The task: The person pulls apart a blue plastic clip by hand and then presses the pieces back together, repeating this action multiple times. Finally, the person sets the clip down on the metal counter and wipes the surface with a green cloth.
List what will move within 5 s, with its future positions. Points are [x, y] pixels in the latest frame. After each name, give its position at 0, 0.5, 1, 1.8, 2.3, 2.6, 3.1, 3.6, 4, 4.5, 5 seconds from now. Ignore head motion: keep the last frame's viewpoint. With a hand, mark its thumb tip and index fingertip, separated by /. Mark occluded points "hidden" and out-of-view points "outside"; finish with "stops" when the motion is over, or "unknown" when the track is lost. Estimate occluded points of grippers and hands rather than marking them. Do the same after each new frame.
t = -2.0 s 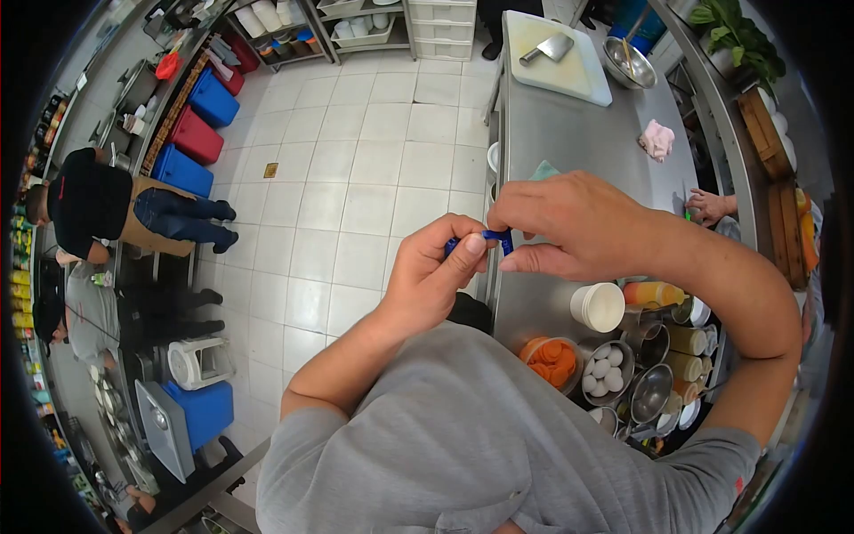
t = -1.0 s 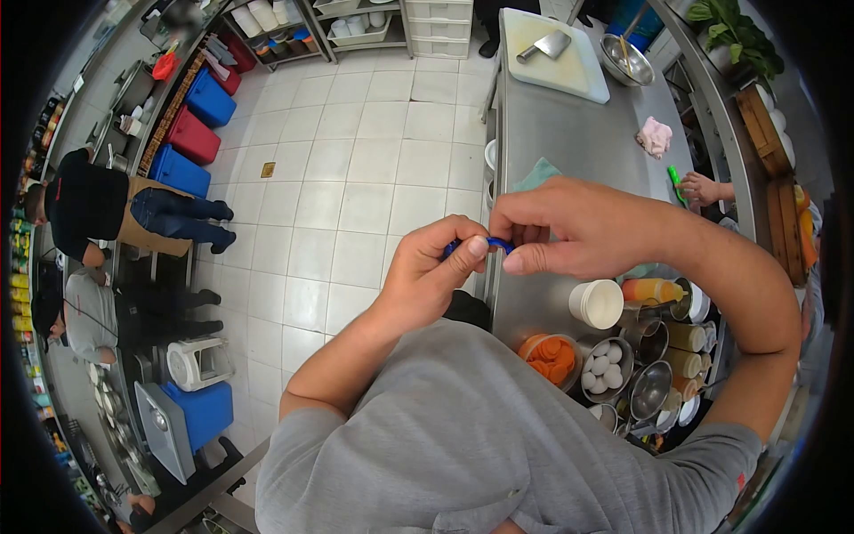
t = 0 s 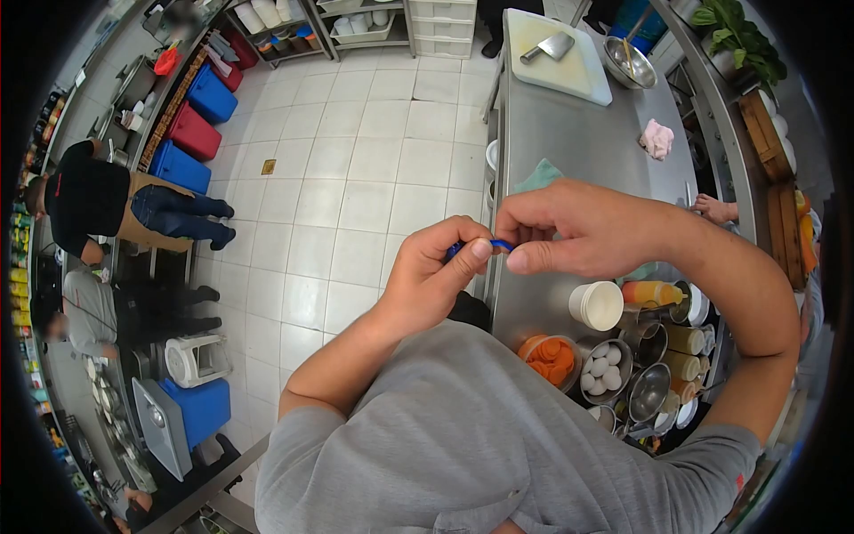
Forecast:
chunky blue plastic clip piece: [454, 250] [459, 252] [455, 248] [456, 246] [455, 248] [456, 249] [453, 246] [450, 253] [456, 255] [453, 257] [452, 230]
thin curved blue plastic clip piece: [503, 244] [508, 254] [502, 245] [501, 243] [501, 247] [503, 250] [500, 243] [500, 250] [508, 258] [502, 254] [531, 256]
left hand: [486, 242]/[494, 252] [483, 240]/[497, 259] [485, 240]/[494, 252] [483, 240]/[493, 249] [482, 239]/[493, 253] [483, 241]/[495, 254] [478, 237]/[494, 251] [483, 248]/[491, 257] [482, 246]/[493, 263] [488, 257]/[489, 266] [479, 224]/[484, 232]
right hand: [507, 268]/[515, 256] [512, 280]/[516, 261] [509, 268]/[512, 257] [507, 265]/[515, 260] [509, 268]/[513, 256] [509, 273]/[512, 263] [504, 262]/[511, 261] [503, 266]/[510, 269] [514, 291]/[512, 268] [509, 270]/[518, 274] [541, 279]/[549, 255]

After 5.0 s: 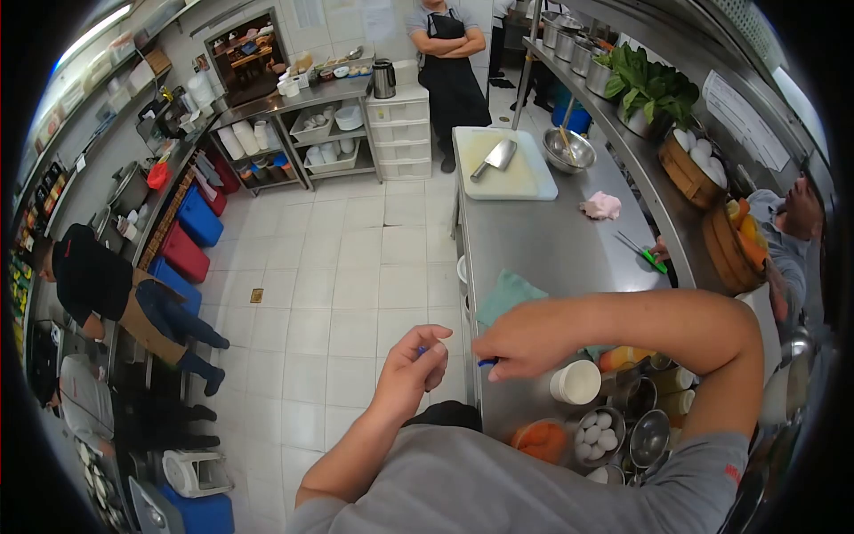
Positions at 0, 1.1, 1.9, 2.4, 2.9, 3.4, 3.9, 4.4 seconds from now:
chunky blue plastic clip piece: [422, 352] [427, 368] [428, 375] [429, 371] stops
thin curved blue plastic clip piece: [487, 362] [460, 353] [463, 365] [463, 364] [461, 360] [454, 351] [457, 359] [457, 359]
left hand: [443, 345]/[448, 350] [458, 361]/[454, 366] [461, 371]/[459, 377] [455, 366]/[461, 374] [446, 354]/[458, 365] [448, 355]/[451, 356] [455, 364]/[454, 365] [450, 362]/[455, 363]
right hand: [498, 377]/[503, 357] [467, 358]/[476, 356] [471, 370]/[479, 371] [469, 373]/[477, 370] [467, 372]/[474, 364] [458, 354]/[471, 361] [460, 360]/[478, 369] [461, 365]/[471, 369]

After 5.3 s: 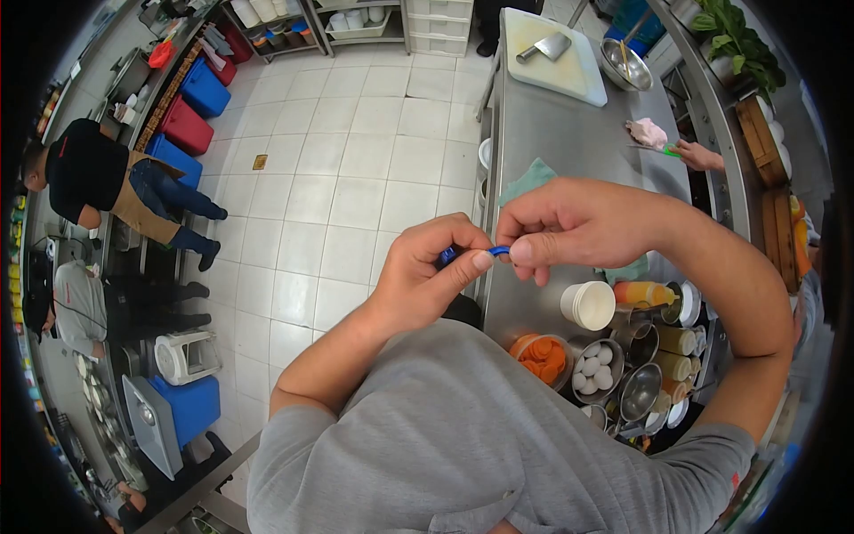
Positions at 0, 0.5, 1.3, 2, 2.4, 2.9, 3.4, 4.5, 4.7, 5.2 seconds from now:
chunky blue plastic clip piece: [447, 255] [448, 249] [447, 251] [443, 250] [446, 252] [444, 250] [441, 251] [449, 245] [449, 244] [445, 236]
thin curved blue plastic clip piece: [500, 250] [500, 248] [499, 248] [498, 249] [503, 254] [499, 252] [496, 249] [502, 247] [502, 245] [496, 225]
left hand: [491, 256]/[484, 259] [478, 242]/[487, 252] [489, 253]/[489, 258] [485, 258]/[483, 261] [483, 256]/[488, 261] [483, 255]/[484, 262] [480, 250]/[482, 259] [477, 238]/[485, 251] [474, 235]/[483, 248] [460, 212]/[479, 226]
right hand: [509, 254]/[519, 268] [508, 260]/[511, 262] [504, 247]/[520, 267] [504, 248]/[514, 267] [510, 262]/[509, 271] [507, 262]/[507, 268] [504, 262]/[504, 263] [508, 272]/[508, 258] [509, 270]/[509, 254] [504, 240]/[502, 236]

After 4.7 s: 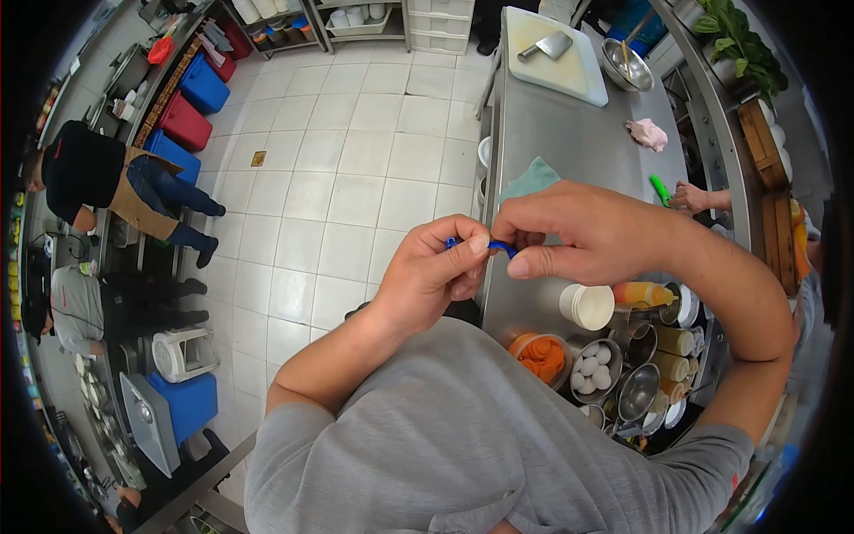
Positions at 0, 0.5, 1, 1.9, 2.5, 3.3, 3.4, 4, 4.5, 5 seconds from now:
chunky blue plastic clip piece: [451, 243] [447, 236] [443, 228] [447, 235] [452, 235] [457, 259] [459, 265] [466, 276] [455, 259] [457, 259]
thin curved blue plastic clip piece: [504, 246] [499, 225] [498, 216] [499, 226] [500, 223] [505, 250] [505, 254] [506, 268] [505, 260] [512, 263]
left hand: [476, 235]/[485, 248] [462, 212]/[481, 226] [463, 208]/[475, 234] [472, 220]/[482, 240] [482, 222]/[494, 229] [501, 256]/[490, 257] [501, 262]/[492, 260] [504, 278]/[495, 271] [497, 268]/[494, 271] [499, 269]/[496, 274]
right hand: [511, 271]/[511, 254] [507, 240]/[504, 236] [507, 228]/[508, 231] [506, 245]/[512, 236] [510, 243]/[522, 233] [511, 262]/[531, 256] [513, 265]/[532, 261] [515, 275]/[536, 274] [514, 265]/[523, 274] [522, 273]/[517, 273]

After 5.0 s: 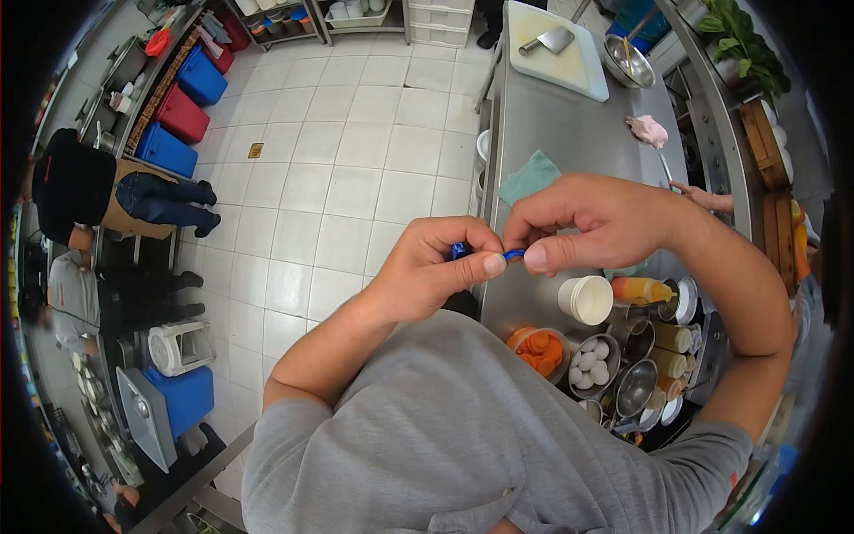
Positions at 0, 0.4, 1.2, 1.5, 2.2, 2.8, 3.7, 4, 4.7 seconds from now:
chunky blue plastic clip piece: [459, 250] [453, 254] [457, 254] [449, 255] [454, 250] [451, 236] [437, 236] [437, 230] [440, 242]
thin curved blue plastic clip piece: [515, 254] [506, 247] [511, 255] [504, 251] [510, 252] [505, 252] [498, 216] [502, 212] [499, 224]
left hand: [501, 261]/[498, 265] [498, 257]/[490, 258] [500, 267]/[494, 268] [493, 260]/[486, 263] [496, 261]/[492, 264] [480, 229]/[487, 248] [473, 218]/[471, 222] [479, 222]/[474, 221] [491, 236]/[479, 238]
right hand: [526, 264]/[520, 265] [514, 246]/[524, 263] [523, 262]/[523, 270] [512, 254]/[519, 266] [522, 265]/[515, 264] [519, 266]/[510, 257] [505, 219]/[510, 233] [509, 233]/[510, 219] [512, 230]/[517, 230]

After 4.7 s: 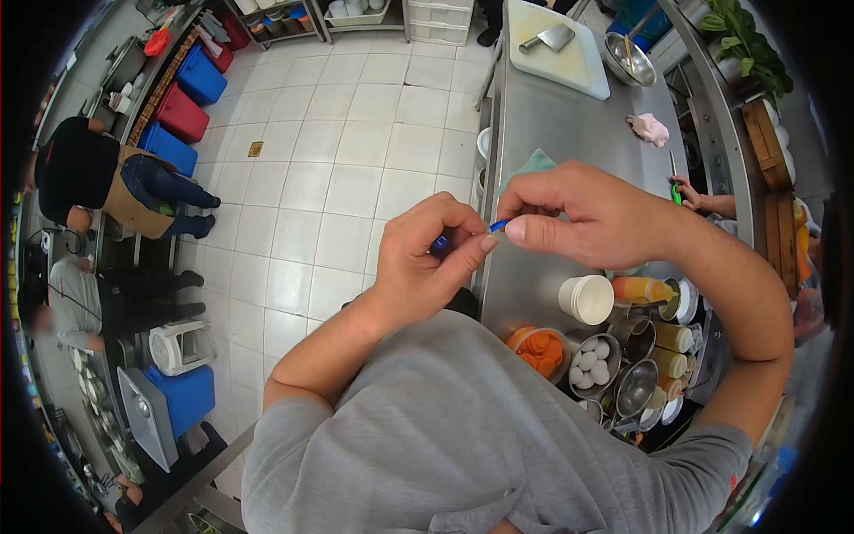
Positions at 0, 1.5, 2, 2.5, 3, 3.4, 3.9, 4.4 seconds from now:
chunky blue plastic clip piece: [439, 244] [451, 254] [458, 262] [448, 244] [448, 238] [452, 234] [446, 228] [437, 248]
thin curved blue plastic clip piece: [499, 226] [505, 239] [505, 249] [507, 243] [508, 239] [508, 233] [501, 224] [495, 223]
left hand: [491, 238]/[478, 240] [496, 249]/[486, 243] [496, 257]/[489, 252] [501, 255]/[490, 256] [499, 249]/[489, 250] [492, 234]/[490, 242] [475, 212]/[484, 233] [484, 226]/[478, 219]
right hand: [512, 233]/[517, 232] [517, 243]/[527, 242] [517, 252]/[533, 254] [514, 241]/[526, 260] [517, 242]/[517, 254] [519, 245]/[513, 244] [512, 229]/[514, 237] [501, 225]/[511, 244]

